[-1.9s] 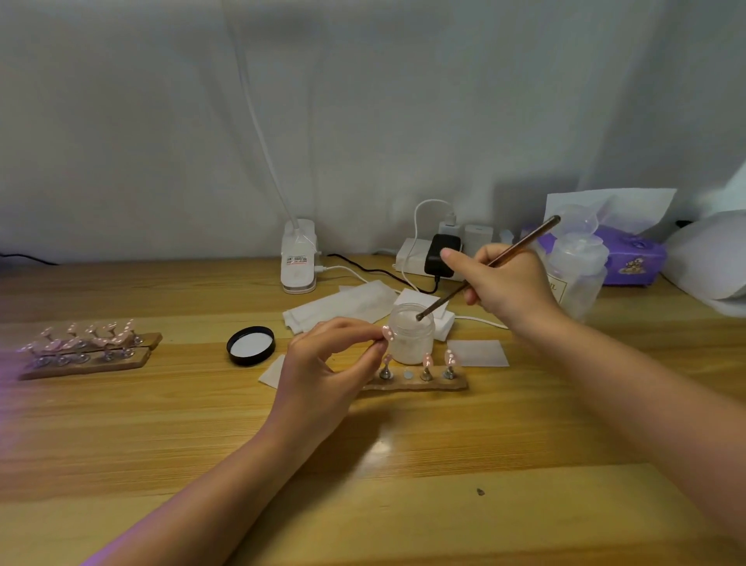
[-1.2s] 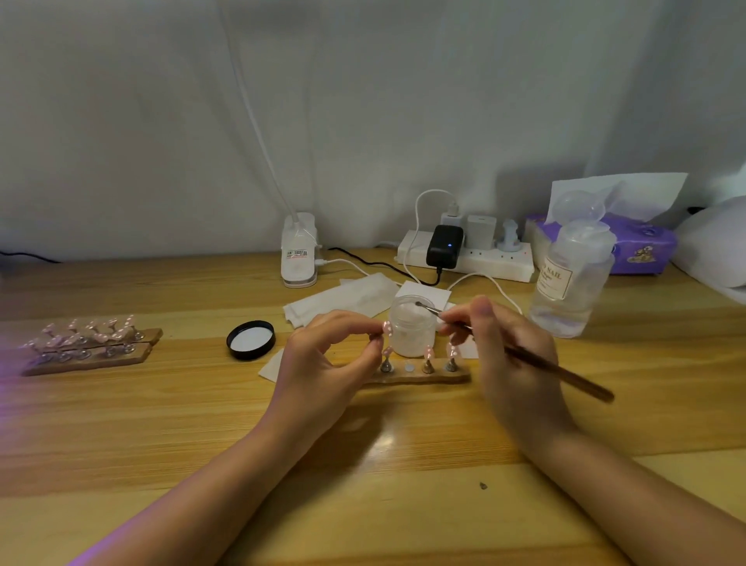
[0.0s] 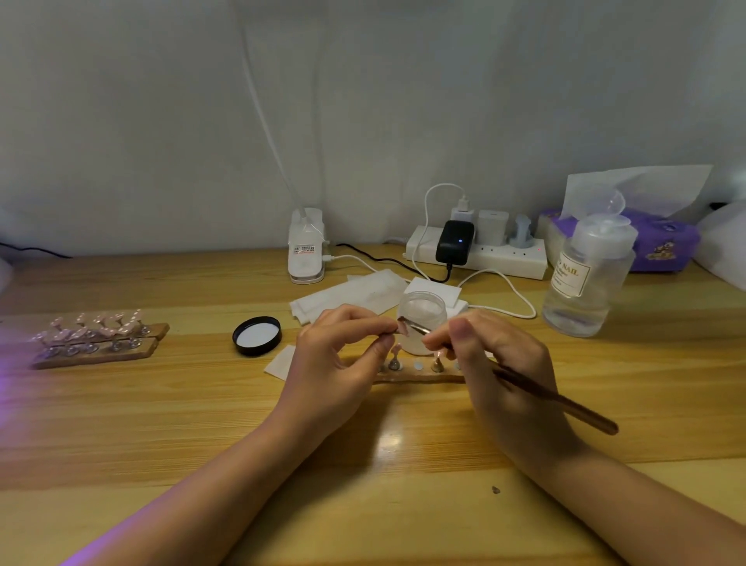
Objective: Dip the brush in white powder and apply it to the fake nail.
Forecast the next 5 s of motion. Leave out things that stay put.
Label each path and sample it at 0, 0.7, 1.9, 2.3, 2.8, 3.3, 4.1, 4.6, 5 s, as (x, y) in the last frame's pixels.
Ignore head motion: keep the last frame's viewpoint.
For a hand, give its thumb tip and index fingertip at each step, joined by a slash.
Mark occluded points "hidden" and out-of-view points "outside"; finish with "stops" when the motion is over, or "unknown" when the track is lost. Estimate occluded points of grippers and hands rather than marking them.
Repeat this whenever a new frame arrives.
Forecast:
brown nail art brush: (509, 375) (510, 373) (519, 371) (520, 370) (529, 368) (515, 367) (526, 379) (518, 380) (516, 377)
right hand: (459, 316)/(424, 341) (462, 320)/(425, 345) (470, 315)/(430, 351) (474, 314)/(434, 351) (487, 309)/(441, 350) (472, 313)/(429, 338) (477, 313)/(437, 336) (469, 318)/(430, 345) (469, 319)/(428, 344)

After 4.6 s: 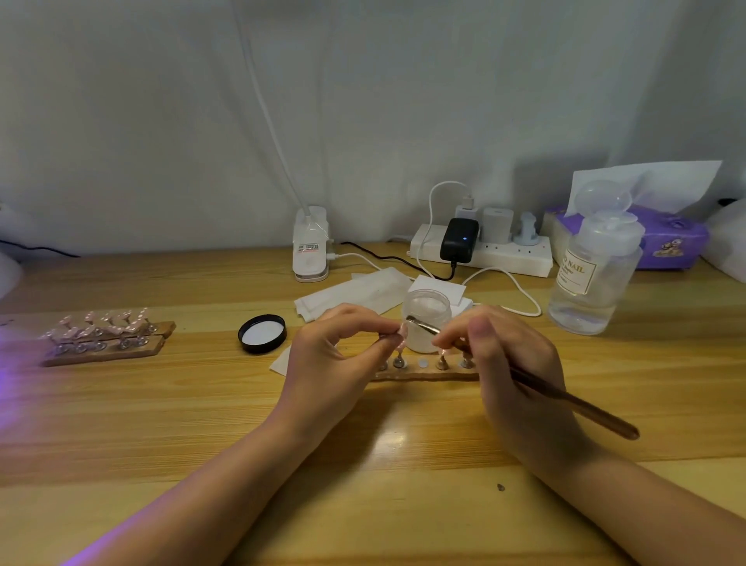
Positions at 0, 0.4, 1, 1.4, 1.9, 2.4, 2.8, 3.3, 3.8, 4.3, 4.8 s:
brown nail art brush: (523, 377) (521, 374) (524, 381) (520, 379) (495, 381) (523, 395) (523, 390) (530, 386) (520, 377) (516, 381) (511, 383)
right hand: (474, 315)/(434, 343) (474, 316)/(432, 341) (467, 315)/(427, 358) (467, 316)/(426, 358) (435, 331)/(421, 334) (464, 323)/(428, 366) (469, 320)/(430, 369) (485, 316)/(438, 367) (476, 314)/(434, 345) (467, 320)/(429, 353) (465, 314)/(424, 349)

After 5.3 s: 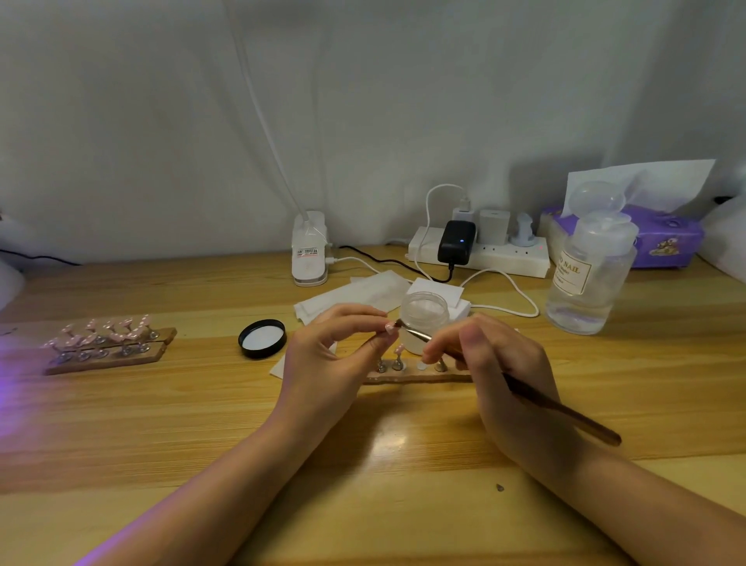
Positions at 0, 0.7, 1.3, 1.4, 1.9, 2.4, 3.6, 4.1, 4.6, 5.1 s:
brown nail art brush: (508, 382) (525, 380) (498, 373) (504, 378) (522, 381) (514, 380) (485, 367) (486, 368) (481, 383) (490, 376)
pink fake nail on metal peg: (390, 330) (390, 320) (392, 322) (391, 322) (395, 322) (396, 324) (416, 335) (424, 337) (423, 353) (417, 349)
left hand: (398, 333)/(402, 321) (385, 331)/(401, 309) (388, 334)/(401, 314) (384, 333)/(400, 312) (389, 331)/(402, 312) (392, 332)/(405, 316) (417, 346)/(418, 314) (433, 378)/(407, 310) (414, 372)/(403, 316) (413, 369)/(399, 317)
right hand: (460, 317)/(421, 350) (477, 315)/(432, 355) (451, 316)/(415, 335) (452, 318)/(418, 350) (467, 317)/(434, 357) (461, 317)/(426, 348) (410, 348)/(417, 317) (417, 343)/(419, 326) (415, 357)/(419, 341) (419, 368)/(426, 337)

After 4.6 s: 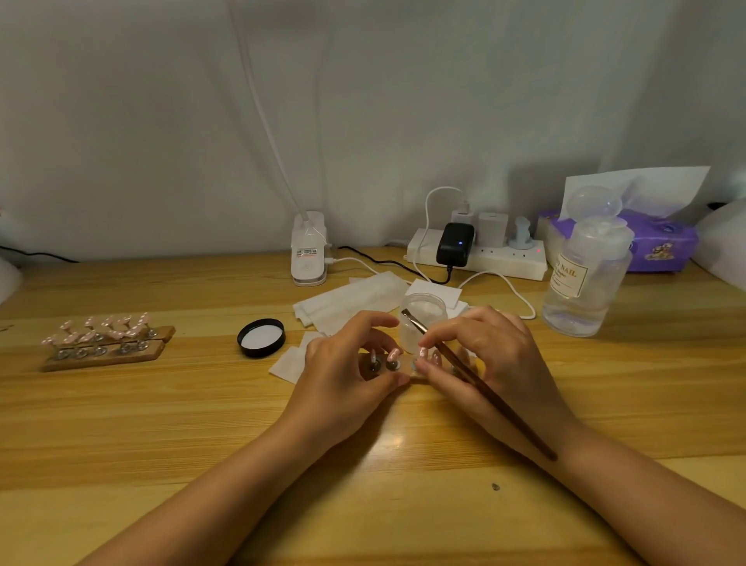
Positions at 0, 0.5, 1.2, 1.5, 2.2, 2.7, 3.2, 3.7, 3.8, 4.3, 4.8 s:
brown nail art brush: (479, 384) (488, 378) (486, 388) (493, 381) (491, 374) (456, 259) (479, 243) (528, 258) (535, 255) (549, 266) (528, 389)
pink fake nail on metal peg: (435, 356) (435, 356) (434, 356) (445, 340) (401, 340) (395, 319) (391, 318) (394, 319) (394, 321) (395, 323) (401, 328)
left hand: (412, 373)/(402, 317) (411, 369)/(399, 318) (414, 369)/(405, 318) (441, 384)/(417, 340) (422, 356)/(409, 336) (402, 335)/(405, 310) (401, 335)/(406, 315) (398, 339)/(407, 315) stops
right hand: (414, 358)/(417, 342) (418, 369)/(425, 338) (424, 357)/(421, 342) (424, 345)/(431, 329) (422, 338)/(424, 319) (403, 268)/(426, 282) (425, 231)/(450, 255) (478, 240)/(494, 265) (483, 236)/(498, 261) (499, 242)/(511, 268) (454, 320)/(432, 346)

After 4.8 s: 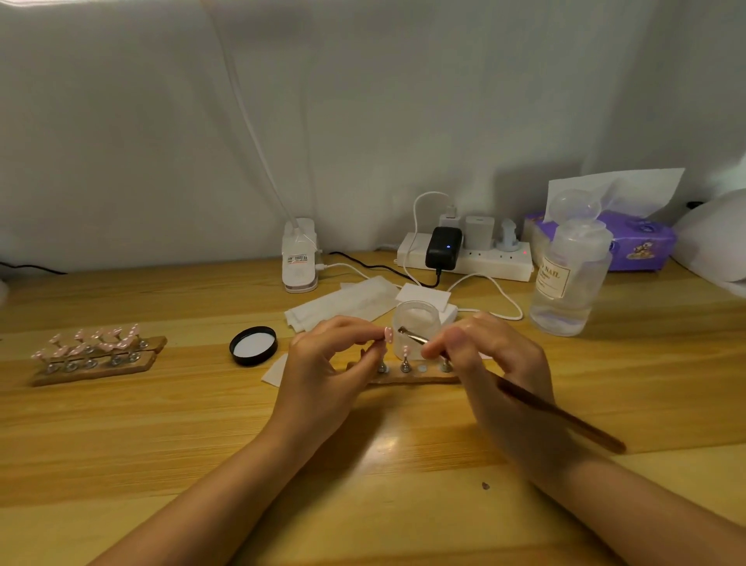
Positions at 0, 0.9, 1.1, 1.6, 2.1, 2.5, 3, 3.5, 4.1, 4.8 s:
brown nail art brush: (512, 389) (492, 383) (516, 384) (498, 381) (508, 381) (504, 384) (514, 387) (492, 384) (506, 381) (503, 396)
right hand: (440, 324)/(420, 350) (447, 319)/(409, 345) (463, 322)/(426, 364) (455, 316)/(416, 344) (455, 318)/(417, 356) (444, 324)/(412, 357) (455, 324)/(422, 362) (436, 326)/(410, 351) (458, 320)/(423, 348) (440, 334)/(414, 373)

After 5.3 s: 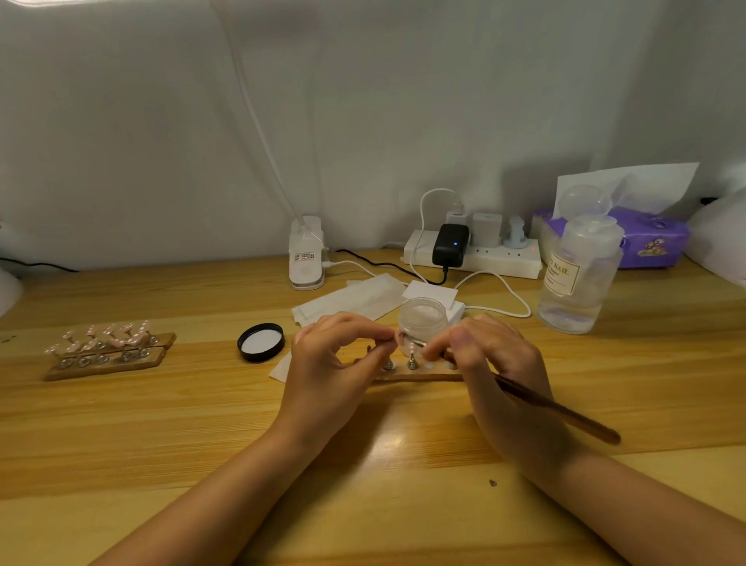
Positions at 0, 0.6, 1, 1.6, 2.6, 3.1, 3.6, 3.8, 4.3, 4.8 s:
brown nail art brush: (512, 387) (508, 389) (510, 390) (500, 380) (508, 399) (508, 390) (497, 388) (519, 386) (510, 385) (496, 381)
right hand: (454, 323)/(422, 355) (443, 331)/(417, 362) (447, 332)/(422, 373) (442, 327)/(418, 341) (443, 337)/(413, 365) (449, 331)/(417, 352) (444, 332)/(413, 349) (462, 324)/(428, 366) (456, 324)/(421, 350) (447, 324)/(411, 344)

